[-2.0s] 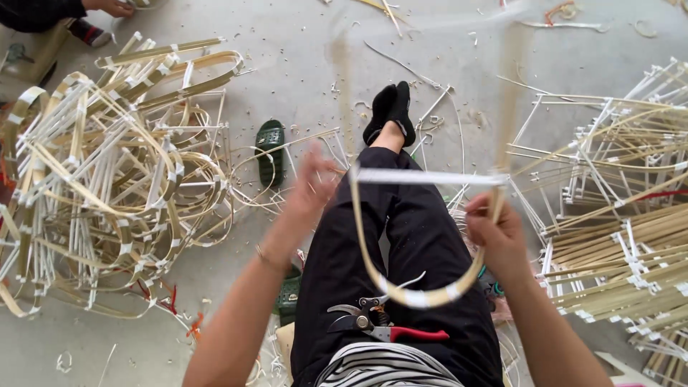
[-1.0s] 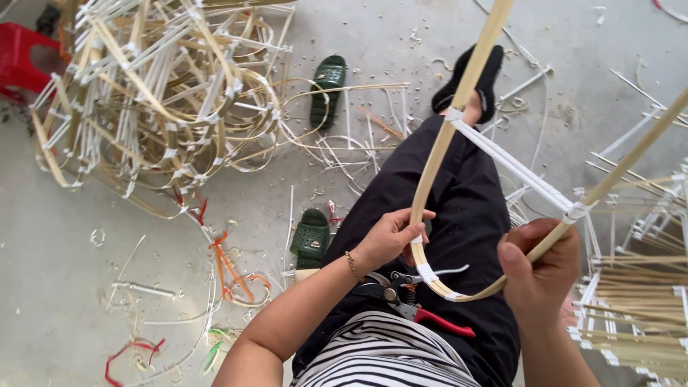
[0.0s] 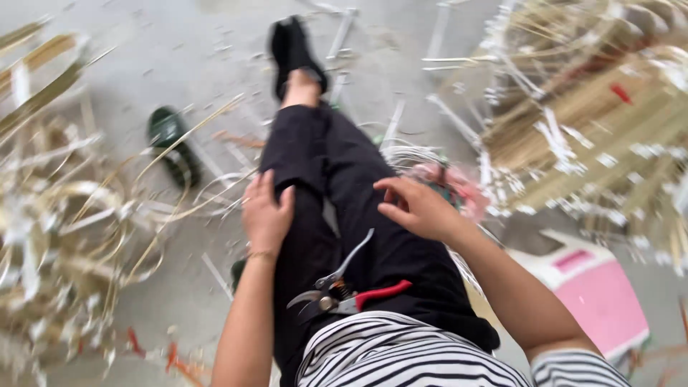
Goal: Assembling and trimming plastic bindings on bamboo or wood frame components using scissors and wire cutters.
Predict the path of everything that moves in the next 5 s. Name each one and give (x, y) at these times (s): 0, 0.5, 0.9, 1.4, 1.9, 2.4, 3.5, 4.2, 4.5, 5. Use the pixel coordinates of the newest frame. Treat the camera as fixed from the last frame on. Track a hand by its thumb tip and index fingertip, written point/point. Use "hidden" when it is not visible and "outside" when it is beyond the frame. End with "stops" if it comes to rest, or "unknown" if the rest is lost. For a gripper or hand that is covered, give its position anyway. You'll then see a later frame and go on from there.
U-shaped bamboo frame with white crossbars: hidden (561, 138) (556, 136) (561, 88) (327, 176) (351, 194) (323, 200) (326, 199) (280, 142) (350, 198)
left hand: (291, 189)/(269, 171) (280, 203)/(262, 185) (279, 203)/(261, 186) (284, 202)/(267, 186) (244, 200)/(273, 207) (260, 203)/(283, 227) (339, 259)/(327, 262) (338, 258)/(334, 254) (217, 174)/(250, 213) (252, 210)/(285, 206)
right hand: (386, 210)/(381, 187) (592, 127)/(660, 113) (587, 145)/(628, 126) (591, 118)/(601, 101) (391, 290)/(372, 261) (426, 177)/(394, 185) (351, 259)/(348, 243) (349, 254)/(352, 242) (421, 135)/(442, 79) (438, 109)/(394, 107)

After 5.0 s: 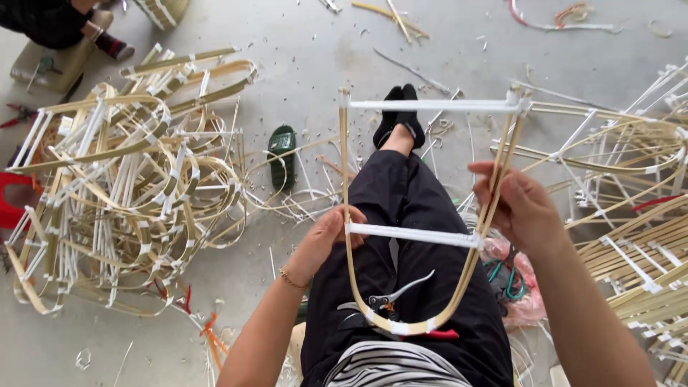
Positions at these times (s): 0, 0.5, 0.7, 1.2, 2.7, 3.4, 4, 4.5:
U-shaped bamboo frame with white crossbars: (414, 233) (408, 276) (407, 282) (403, 286) (360, 337) (352, 333) (362, 347) (354, 351)
red-handled pruning shears: (396, 312) (396, 312) (396, 312) (396, 312) (429, 267) (412, 271) (436, 286) (435, 289)
left hand: (338, 211)/(361, 220) (341, 174)/(329, 147) (336, 182)/(334, 160) (331, 166)/(342, 159) (383, 240)/(376, 273) (373, 249)/(366, 279) (393, 260)/(383, 290) (396, 264)/(383, 291)
right hand: (514, 176)/(476, 168) (521, 239)/(493, 237) (516, 246)/(500, 249) (498, 292)/(488, 275) (440, 312)/(424, 253) (420, 297)/(413, 275) (437, 322)/(433, 292) (433, 312)/(432, 288)

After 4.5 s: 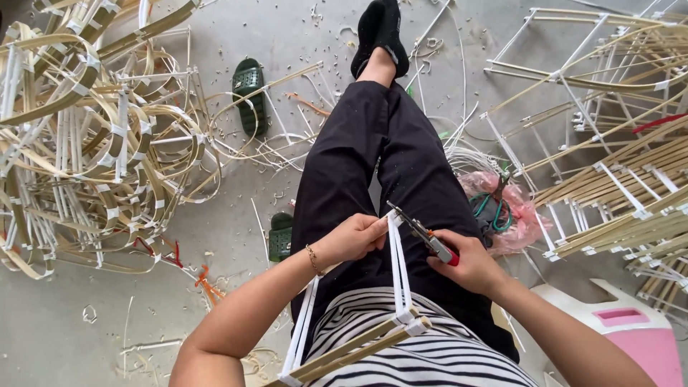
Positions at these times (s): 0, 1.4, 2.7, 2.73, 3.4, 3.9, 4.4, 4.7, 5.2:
U-shaped bamboo frame with white crossbars: (349, 306) (361, 322) (354, 327) (357, 327) (361, 324) (355, 325) (361, 332) (350, 334) (349, 337)
red-handled pruning shears: (430, 239) (459, 229) (438, 244) (439, 244) (435, 243) (435, 242) (444, 253) (444, 251) (438, 245)
left hand: (387, 217)/(376, 246) (390, 213)/(400, 223) (392, 220)/(395, 240) (392, 221)/(393, 241) (395, 227)/(395, 246) (391, 226)/(400, 225) (400, 229)/(410, 234) (399, 230)/(413, 233) (396, 233)/(411, 234)
right hand: (429, 262)/(427, 238) (458, 266)/(454, 232) (447, 287)/(431, 223) (447, 287)/(431, 222) (440, 275)/(430, 240) (444, 278)/(429, 221) (458, 301)/(435, 227) (457, 300)/(433, 225) (446, 280)/(438, 215)

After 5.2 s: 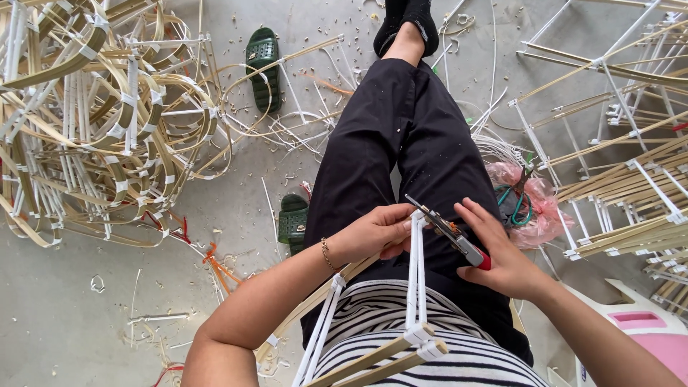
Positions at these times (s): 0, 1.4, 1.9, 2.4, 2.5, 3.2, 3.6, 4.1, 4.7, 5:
U-shaped bamboo frame with white crossbars: (360, 322) (307, 261) (355, 201) (407, 136) (408, 140) (442, 174) (425, 156) (58, 82) hidden hidden
red-handled pruning shears: (457, 236) (497, 233) hidden hidden hidden hidden hidden hidden (504, 264) (504, 264)
left hand: (414, 221)/(429, 224) (284, 131)/(287, 88) unknown
right hand: (461, 272)/(458, 206) (506, 263)/(491, 229) (500, 262)/(505, 248) (458, 184)/(456, 151) (455, 182)/(450, 157) (455, 193)/(441, 188) (461, 190)/(446, 168) (456, 192)/(442, 174) (519, 188)/(509, 179) outside

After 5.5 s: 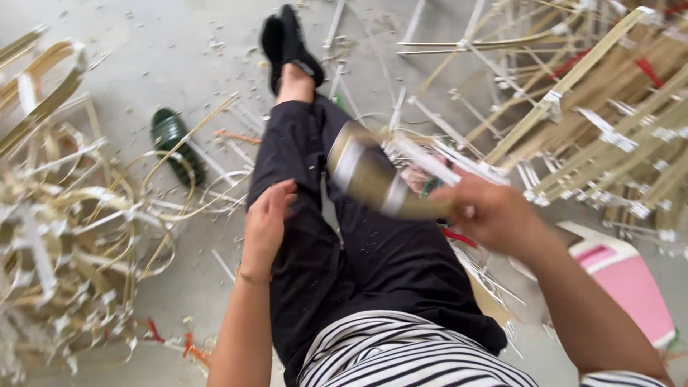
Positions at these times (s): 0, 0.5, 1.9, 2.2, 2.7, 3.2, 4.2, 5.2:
U-shaped bamboo frame with white crossbars: (414, 167) (335, 184) (325, 188) (347, 195) (319, 184) (323, 209) (294, 161) (340, 253)
left hand: (286, 193)/(283, 183) (298, 207)/(309, 195) (272, 233)/(253, 196) (287, 208)/(300, 179) (227, 177)/(214, 163) (334, 269)/(324, 268) (346, 216)/(346, 213) (227, 190)/(223, 166)
right hand: (448, 217)/(433, 199) (389, 256)/(386, 250) (394, 203)/(385, 179) (370, 198)/(360, 172) (533, 133)/(517, 132) (351, 273)/(339, 247) (402, 155)/(411, 107) (403, 172)/(385, 142)

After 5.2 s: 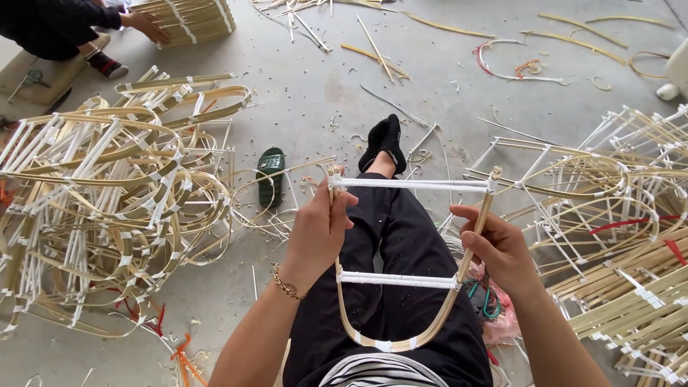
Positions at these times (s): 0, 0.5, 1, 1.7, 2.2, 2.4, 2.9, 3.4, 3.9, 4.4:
U-shaped bamboo frame with white crossbars: (398, 279) (394, 285) (310, 279) (315, 282) (331, 260) (345, 243) (311, 270) (320, 291) (325, 341) (330, 362)
red-handled pruning shears: (492, 357) (492, 357) (492, 357) (492, 357) (492, 357) (483, 347) (463, 328) (491, 298) (447, 329) (467, 300)
left hand: (344, 196)/(342, 183) (326, 190)/(326, 160) (394, 271)/(405, 244) (419, 301)/(416, 283) (405, 288)/(411, 269) (385, 259)/(387, 225) (360, 244)/(379, 234) (340, 202)/(345, 199) (369, 246)/(381, 253) (371, 255)/(387, 262)
right hand: (464, 235)/(454, 211) (464, 266)/(460, 226) (431, 264)/(424, 291) (435, 298)/(445, 327) (415, 294)/(417, 320) (460, 279)/(457, 279) (466, 345)/(473, 335) (518, 319)/(524, 303) (479, 336)/(470, 317) (483, 333)/(470, 298)

